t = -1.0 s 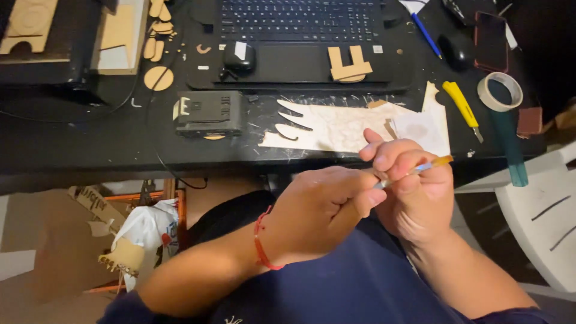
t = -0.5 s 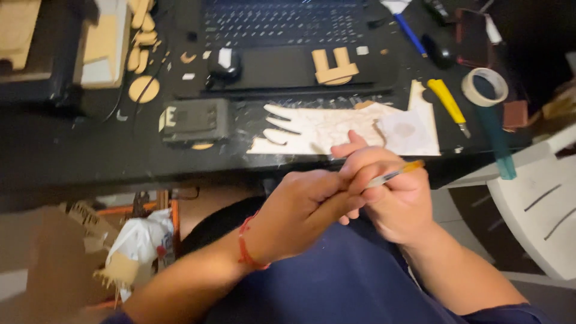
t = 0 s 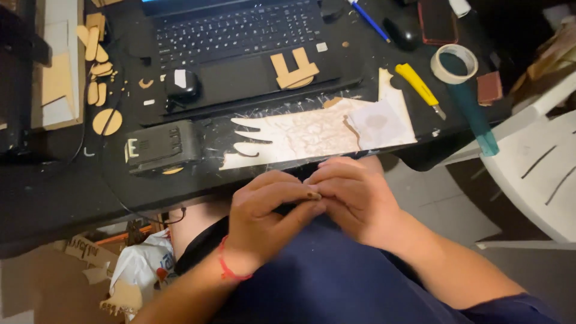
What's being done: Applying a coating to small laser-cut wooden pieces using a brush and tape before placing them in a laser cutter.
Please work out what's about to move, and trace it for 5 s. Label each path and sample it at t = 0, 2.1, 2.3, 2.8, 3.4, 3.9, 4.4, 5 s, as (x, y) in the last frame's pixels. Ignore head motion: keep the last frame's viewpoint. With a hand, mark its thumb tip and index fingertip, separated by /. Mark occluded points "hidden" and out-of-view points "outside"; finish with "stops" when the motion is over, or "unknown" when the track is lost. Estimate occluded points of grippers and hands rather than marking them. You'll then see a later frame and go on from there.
black-handled paintbrush with orange bristles: hidden hidden hidden hidden (304, 149) (305, 156) (309, 163) (321, 178)
roll of white masking tape: (454, 64) (426, 128) (443, 148) (433, 183) (339, 204) (323, 195) (319, 195) (312, 209)
right hand: (318, 198)/(308, 194) (388, 183)/(381, 161) (399, 183)/(399, 155) (410, 205)/(405, 202) (345, 180)/(342, 187) (318, 175)/(321, 189) (313, 173)/(322, 188) (310, 183)/(310, 173)

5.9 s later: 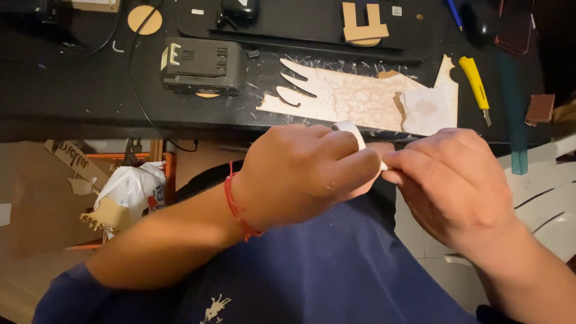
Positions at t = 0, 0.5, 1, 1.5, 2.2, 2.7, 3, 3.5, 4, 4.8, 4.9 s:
black-handled paintbrush with orange bristles: (383, 166) (383, 159) (372, 158) (382, 159) (374, 161) (376, 166) (372, 166) (381, 173) (360, 177) (337, 155) (335, 151)
roll of white masking tape: (351, 137) (356, 130) (362, 189) (365, 162) (357, 178) (360, 192) (362, 189) (367, 169) (362, 198) (363, 151) (357, 135)
left hand: (374, 158)/(351, 166) (379, 147)/(343, 166) (366, 164)/(355, 162) (357, 146)/(341, 165) (342, 153)/(334, 172) (334, 165)/(335, 183) (362, 164)/(333, 173) (339, 162)/(332, 186) (352, 181)/(322, 179) (315, 253)/(318, 224) (340, 237)/(332, 169)
right hand: (389, 169)/(393, 157) (392, 158)/(397, 161) (396, 160)/(388, 146) (391, 160)/(397, 175) (385, 165)/(388, 149) (382, 178)/(388, 170) (391, 171)/(388, 152) (389, 172)/(405, 197) (384, 187)/(372, 163) (405, 170)/(403, 174) (405, 174)/(404, 167)

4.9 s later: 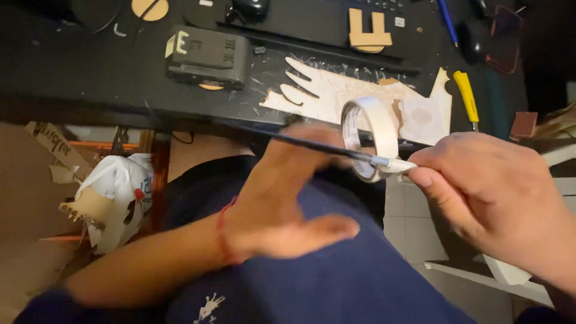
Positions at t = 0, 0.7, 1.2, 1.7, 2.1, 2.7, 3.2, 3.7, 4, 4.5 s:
black-handled paintbrush with orange bristles: (347, 153) (342, 158) (341, 155) (342, 149) (338, 153) (336, 156) (321, 174) (321, 189) (319, 198) (307, 237)
roll of white masking tape: (370, 139) (358, 197) (366, 194) (344, 204) (342, 206) (331, 204) (322, 206) (325, 229) (327, 216) (343, 185)
left hand: (355, 235)/(351, 169) (388, 178)/(382, 176) (385, 185)/(389, 173) (382, 184)/(368, 182) (377, 187)/(361, 195) (363, 193)/(359, 192) (355, 199)/(359, 194) (351, 227)/(346, 213) (352, 217)/(344, 213) (331, 219)/(343, 191)
right hand: (416, 178)/(413, 172) (411, 178)/(403, 181) (402, 183)/(419, 228) (386, 190)/(395, 188) (391, 205)/(383, 201) (383, 206)/(369, 205) (372, 211)/(360, 210) (362, 219)/(372, 255) (366, 223)/(375, 262) (360, 245)/(365, 267)

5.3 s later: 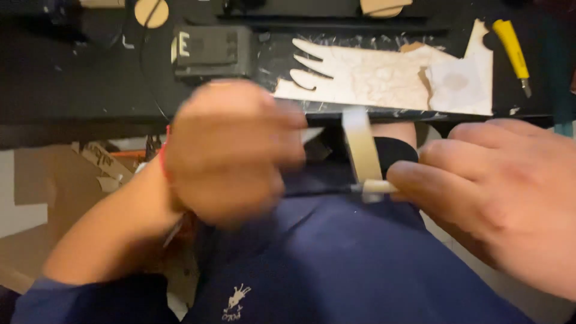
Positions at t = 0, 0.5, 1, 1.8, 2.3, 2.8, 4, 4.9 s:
black-handled paintbrush with orange bristles: (337, 190) (346, 174) (343, 148) (415, 174) (409, 175) (383, 162) hidden (372, 111)
roll of white masking tape: (362, 151) (357, 109) (383, 223) (380, 126) (380, 141) (379, 183) (384, 98) (402, 156)
left hand: (281, 190)/(297, 172) (381, 194)/(377, 161) (346, 279)/(350, 256) (409, 167)/(385, 176) (410, 187)/(382, 166) (388, 173)/(358, 161) (388, 127)/(353, 153) (367, 126)/(354, 133)
right hand: (410, 192)/(394, 173) (419, 174)/(400, 156) (430, 170)/(427, 136) (427, 172)/(429, 157) (412, 184)/(413, 200) (432, 195)/(407, 150) (403, 142)/(410, 143) (379, 187)/(412, 125)

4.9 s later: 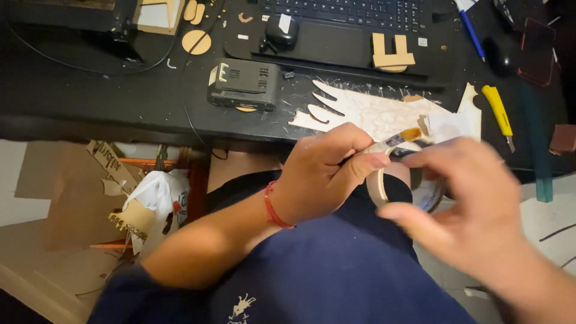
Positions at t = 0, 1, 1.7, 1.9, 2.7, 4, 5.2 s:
black-handled paintbrush with orange bristles: (383, 146) (362, 129) (127, 44) (246, 111) (321, 126) (426, 163) (429, 217)
roll of white masking tape: (405, 184) (387, 140) (413, 141) (539, 113) outside outside outside
left hand: (378, 157)/(366, 162) (364, 141)/(357, 147) (140, 75)/(185, 78) (243, 109)/(259, 107) (318, 125)/(315, 157) (410, 174)/(397, 177) (388, 216)/(393, 221)
right hand: (384, 210)/(414, 161) (372, 143)/(376, 135) (430, 139)/(434, 137) (559, 104)/outside outside (431, 160)/(431, 158) (425, 220)/(409, 197)

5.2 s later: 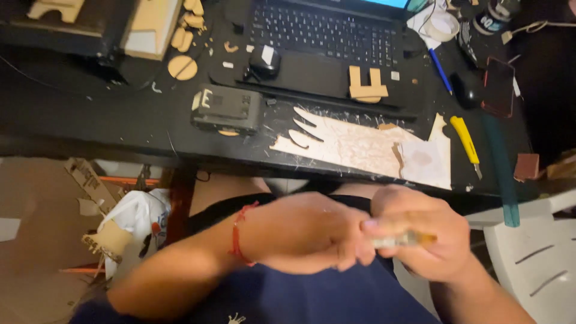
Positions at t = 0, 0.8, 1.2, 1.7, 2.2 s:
black-handled paintbrush with orange bristles: (387, 241) (416, 227) (401, 176) (390, 211) (391, 214)
left hand: (350, 240)/(356, 245) (372, 215)/(375, 215) (372, 182)/(370, 182) (391, 203)/(369, 233) (385, 211)/(366, 240)
right hand: (381, 245)/(367, 222) (395, 224)/(391, 211) (381, 170)/(402, 191) (404, 194)/(393, 181) (420, 183)/(388, 194)

